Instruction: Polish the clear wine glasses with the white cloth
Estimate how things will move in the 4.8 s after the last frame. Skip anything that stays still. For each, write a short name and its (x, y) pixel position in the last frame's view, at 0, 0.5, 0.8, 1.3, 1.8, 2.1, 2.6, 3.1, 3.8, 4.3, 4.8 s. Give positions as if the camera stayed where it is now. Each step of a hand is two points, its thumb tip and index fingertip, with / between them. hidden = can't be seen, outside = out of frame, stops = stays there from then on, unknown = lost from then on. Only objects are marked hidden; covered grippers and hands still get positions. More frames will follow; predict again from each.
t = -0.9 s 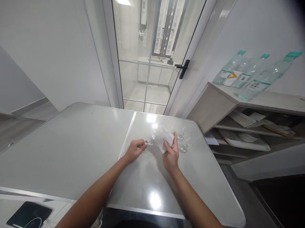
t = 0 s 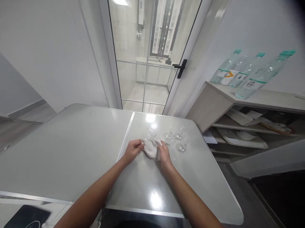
clear wine glass: (150, 136) (152, 137) (152, 138) (154, 139) (158, 143) (158, 147) (158, 146) (158, 145) (158, 146) (153, 149) (148, 149)
white cloth: (152, 149) (155, 149) (157, 147) (157, 142) (159, 148) (159, 153) (158, 152) (157, 152) (158, 153) (154, 158) (150, 158)
left hand: (144, 144)/(141, 151) (145, 145)/(142, 152) (146, 145)/(143, 153) (149, 147)/(146, 154) (152, 152)/(146, 158) (152, 158)/(147, 162) (153, 155)/(148, 161) (153, 155)/(148, 159) (154, 156)/(151, 162) (147, 146)/(151, 138) (146, 145)/(150, 138)
right hand: (158, 146)/(156, 141) (162, 145)/(161, 142) (162, 143)/(161, 140) (160, 144)/(157, 138) (155, 148)/(156, 139) (157, 153)/(156, 142) (157, 149)/(158, 140) (156, 147)/(157, 139) (157, 148)/(157, 141) (147, 152)/(149, 147) (146, 153)/(146, 151)

